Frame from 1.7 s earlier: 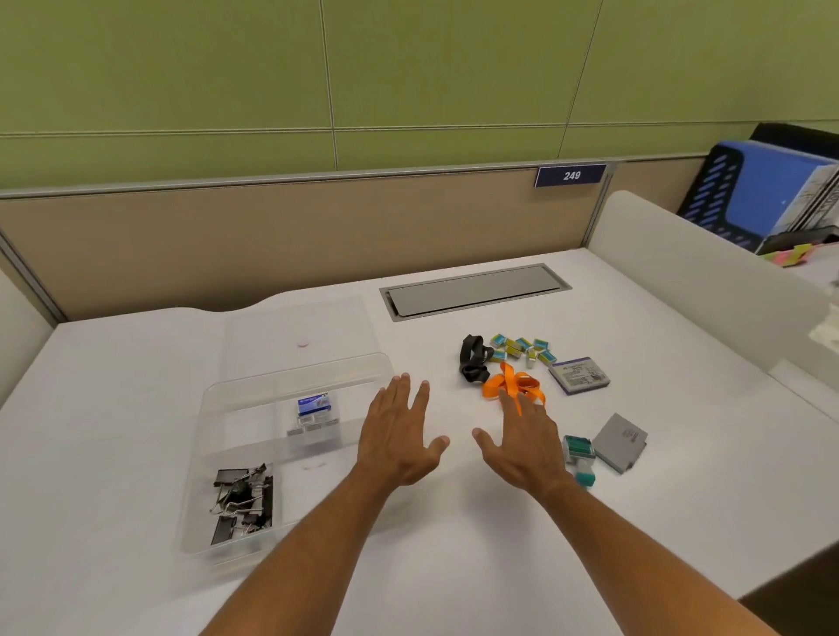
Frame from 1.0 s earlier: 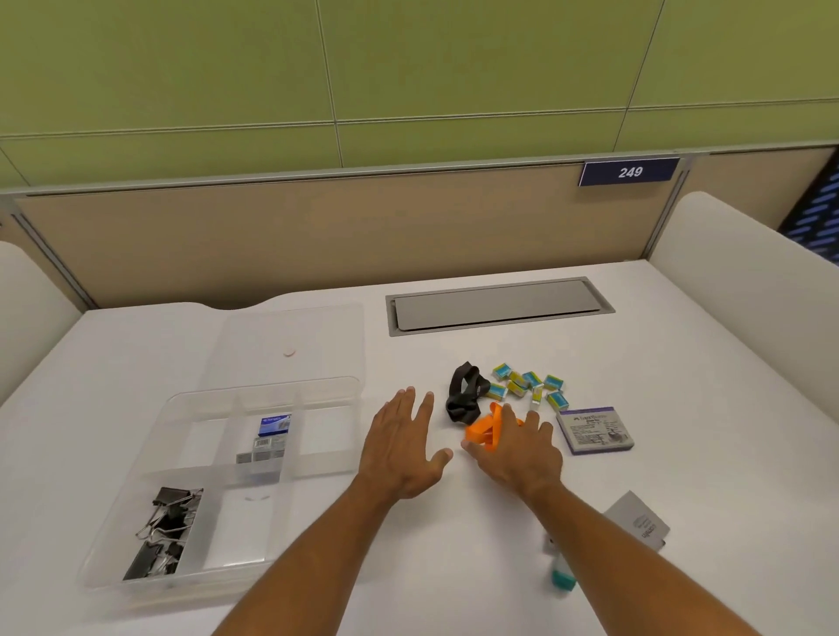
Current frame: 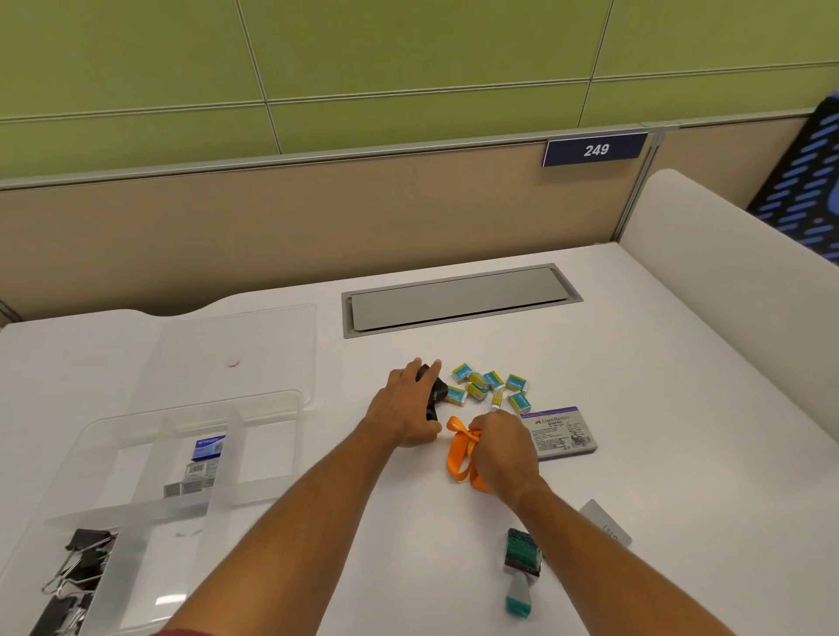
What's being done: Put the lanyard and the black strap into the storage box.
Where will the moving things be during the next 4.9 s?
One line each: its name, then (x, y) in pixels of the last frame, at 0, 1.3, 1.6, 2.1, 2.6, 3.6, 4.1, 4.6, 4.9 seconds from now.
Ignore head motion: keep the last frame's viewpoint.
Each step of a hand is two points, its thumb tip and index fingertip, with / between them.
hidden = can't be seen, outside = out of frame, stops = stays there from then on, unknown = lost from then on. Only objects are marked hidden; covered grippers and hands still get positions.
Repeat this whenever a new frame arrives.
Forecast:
orange lanyard: (461, 452) (366, 438) (278, 457) (201, 507) (157, 499) (163, 547) stops
black strap: (433, 391) (326, 418) (217, 448) (168, 535) (174, 569) (140, 587) stops
left hand: (441, 424)/(435, 360) (301, 428)/(307, 417) (168, 484)/(182, 464) (116, 568)/(133, 540) (138, 555)/(146, 500) (118, 560)/(122, 467) (246, 555)/(231, 464) (387, 561)/(372, 467) (458, 559)/(441, 469)
right hand: (482, 431)/(474, 431) (377, 414)/(369, 417) (284, 433)/(286, 427) (189, 449)/(201, 433) (130, 441)/(147, 415) (134, 559)/(178, 469) (268, 567)/(327, 478) (421, 555)/(474, 479) (520, 557)/(558, 489)

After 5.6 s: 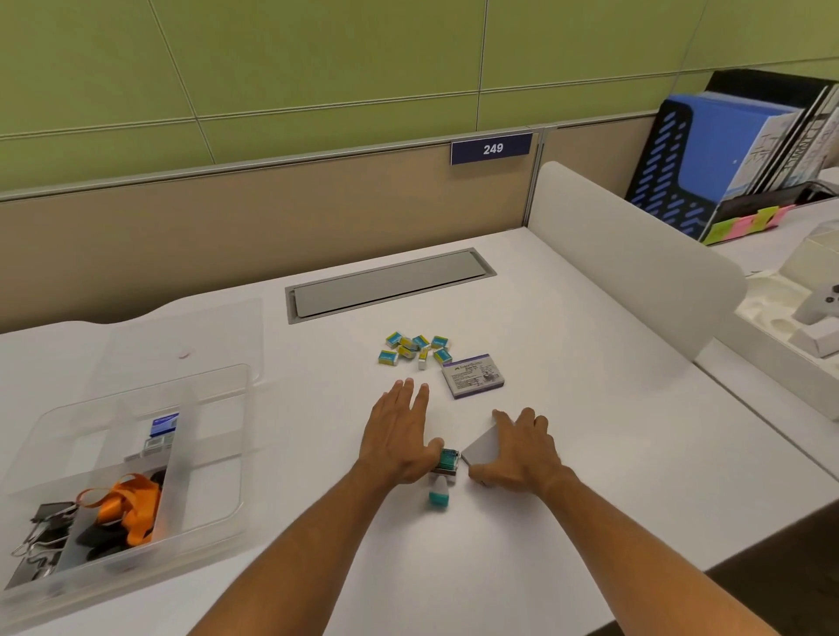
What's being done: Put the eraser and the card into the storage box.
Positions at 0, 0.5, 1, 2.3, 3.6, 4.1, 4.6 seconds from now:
gray card: (481, 449) (501, 400) (505, 392) (305, 379) (222, 366) (213, 410) (213, 419)
flat white and purple printed pack: (472, 375) (481, 373) (485, 377) (234, 383) (212, 417) hidden hidden
left hand: (443, 431)/(425, 375) (468, 380)/(461, 342) (476, 390)/(474, 348) (209, 383)/(207, 384) (185, 386)/(174, 389) (142, 396)/(130, 368) (157, 405)/(137, 362)
right hand: (471, 470)/(496, 414) (489, 413)/(505, 374) (492, 405)/(511, 365) (320, 357)/(316, 342) (233, 340)/(228, 337) (219, 379)/(207, 381) (187, 397)/(205, 361)

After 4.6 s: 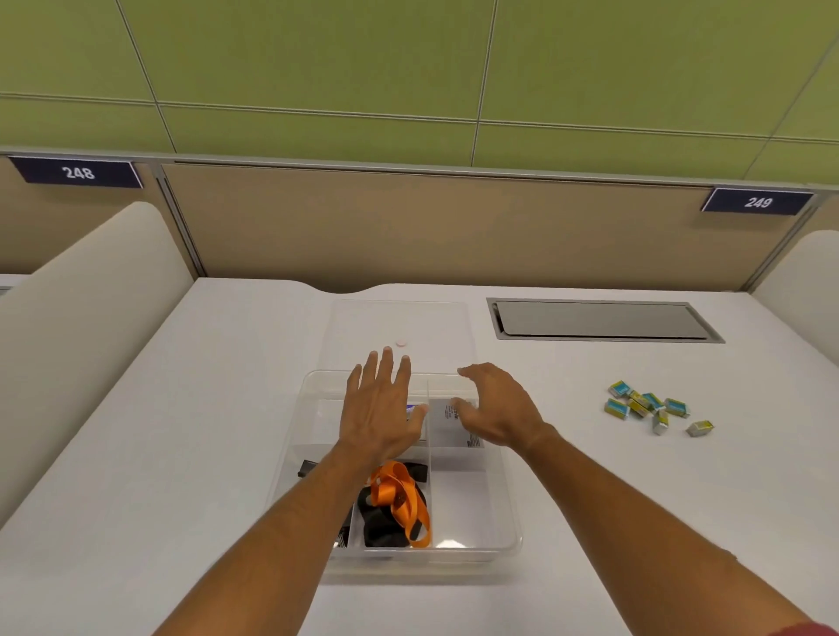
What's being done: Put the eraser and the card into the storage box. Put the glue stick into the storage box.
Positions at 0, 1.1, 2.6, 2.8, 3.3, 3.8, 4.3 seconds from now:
small blue and yellow eraser: (661, 421) (661, 421) (661, 421) (661, 421) (657, 423) (615, 402) hidden
small blue and yellow eraser: (676, 408) (676, 408) (676, 408) (675, 409) (706, 412) (693, 407) hidden
left hand: (432, 403)/(408, 351) (623, 444)/(594, 383) (621, 410)/(611, 405) (632, 404)/(629, 408) (666, 435)/(651, 405) (624, 413)/(616, 402) (627, 410)/(622, 406)
right hand: (453, 401)/(462, 366) (653, 447)/(684, 405) (694, 412)/(680, 395) (679, 412)/(681, 402) (696, 405)/(704, 401) (686, 406)/(689, 400) (654, 415)/(650, 395)

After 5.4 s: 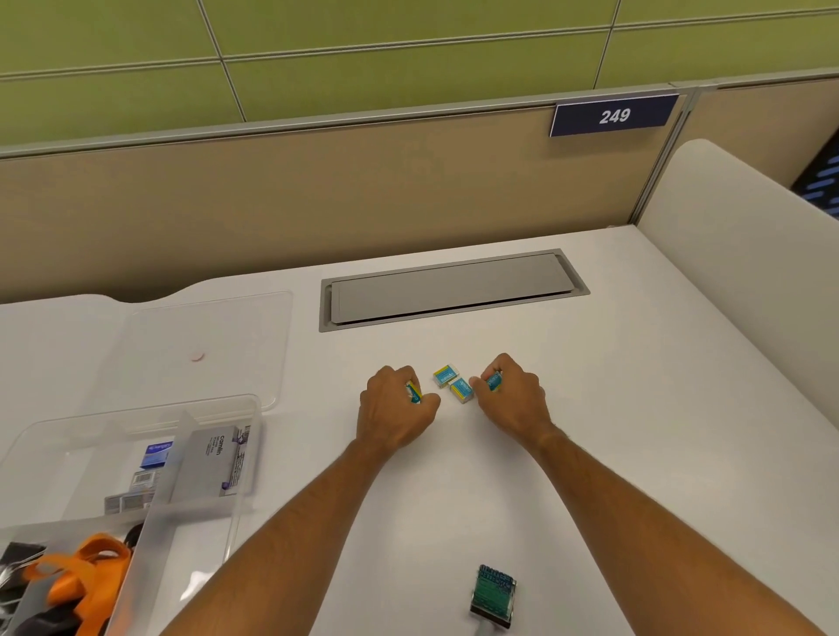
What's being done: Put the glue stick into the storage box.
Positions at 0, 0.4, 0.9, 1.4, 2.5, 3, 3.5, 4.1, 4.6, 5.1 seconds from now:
small blue and yellow eraser: (494, 380) (499, 379) (478, 379) (371, 391) (174, 420) (122, 428) (43, 478) (33, 482) hidden hidden
small blue and yellow eraser: (413, 391) (410, 387) (388, 406) hidden (87, 465) (64, 475) hidden hidden hidden hidden
left hand: (431, 394)/(415, 393) (421, 389)/(410, 390) (395, 409)/(392, 408) (282, 436)/(272, 429) (84, 474)/(96, 422) (69, 481)/(84, 434) outside outside outside (48, 473)/(15, 403)
right hand: (477, 378)/(485, 379) (485, 372)/(491, 377) (463, 377)/(474, 379) (365, 402)/(358, 391) (162, 423)/(172, 417) (109, 437)/(115, 418) (36, 493)/(44, 461) (12, 513)/(31, 474) (19, 495)/(15, 452) (36, 493)/(96, 404)

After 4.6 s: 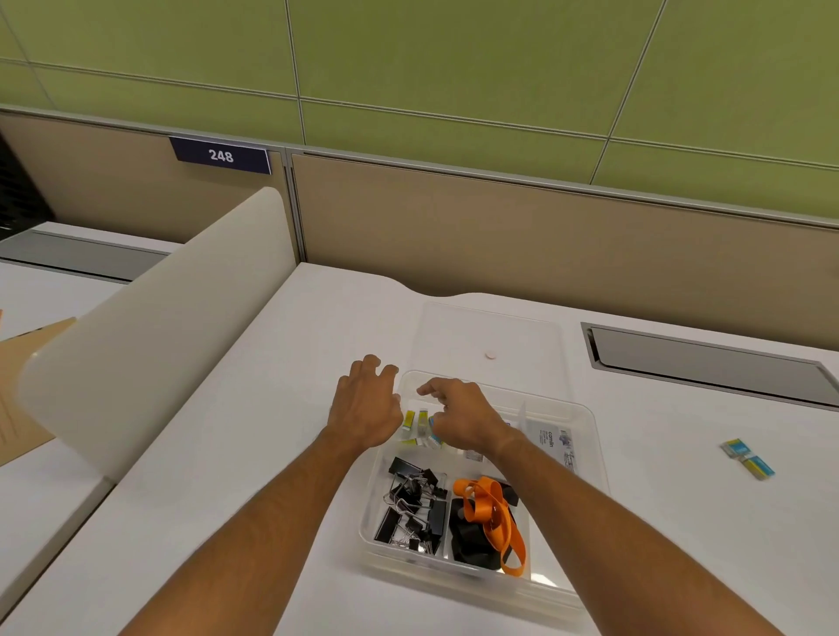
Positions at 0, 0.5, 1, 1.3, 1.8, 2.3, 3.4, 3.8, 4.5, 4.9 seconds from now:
small blue and yellow eraser: (758, 467) (758, 467) (758, 467) (758, 467) (758, 467) (759, 466) (779, 470) (716, 446) (568, 421) (528, 423)
left hand: (398, 390)/(393, 363) (474, 417)/(455, 355) (588, 445)/(567, 374) (668, 469)/(641, 397) (745, 493)/(716, 422) (750, 485)/(727, 422) (707, 462)/(722, 445) (640, 442)/(660, 425) (479, 426)/(482, 389) (433, 426)/(435, 391)
right hand: (434, 425)/(422, 390) (483, 430)/(507, 375) (612, 459)/(639, 400) (688, 477)/(718, 423) (754, 490)/(793, 450) (766, 469)/(776, 449) (774, 467)/(770, 446) (715, 444)/(704, 422) (560, 438)/(566, 401) (517, 438)/(527, 401)

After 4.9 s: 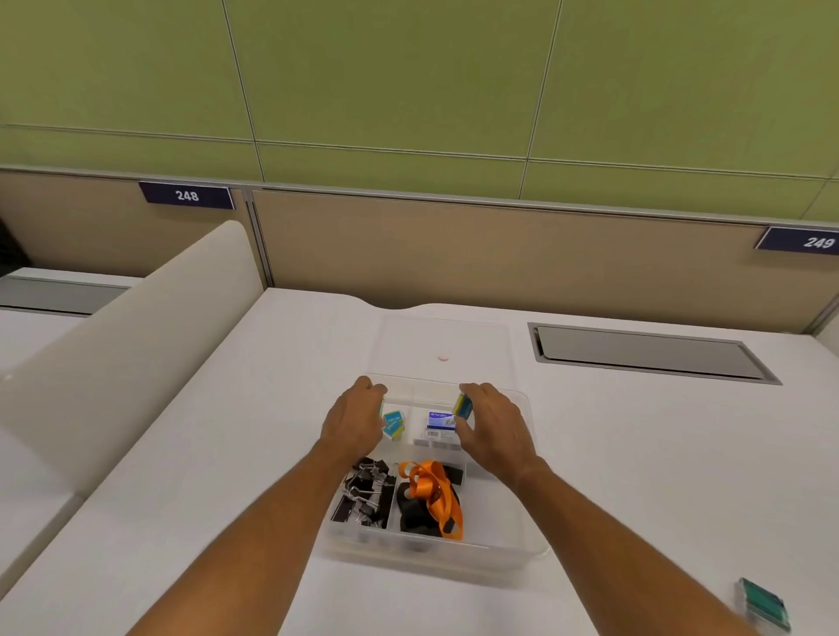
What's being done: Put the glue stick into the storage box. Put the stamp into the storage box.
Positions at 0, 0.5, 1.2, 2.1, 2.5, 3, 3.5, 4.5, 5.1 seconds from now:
teal stamp: (763, 607) (763, 607) (763, 607) (763, 607) (763, 607) (740, 590) (720, 574) (506, 478) (483, 490)
small blue and yellow eraser: (463, 407) (414, 402) hidden hidden hidden hidden hidden hidden hidden
left hand: (381, 418)/(383, 388) (365, 403)/(364, 370) (380, 419)/(361, 367) (542, 483)/(513, 407) (642, 551)/(607, 461) (671, 597)/(635, 498) (646, 580)/(610, 485) (441, 498)/(414, 424) (404, 493)/(375, 427)
right hand: (452, 419)/(461, 388) (409, 415)/(405, 383) (402, 419)/(417, 372) (558, 484)/(592, 429) (661, 555)/(703, 502) (733, 603)/(756, 602) (732, 585)/(732, 572) (493, 488)/(510, 457) (468, 499)/(485, 469)

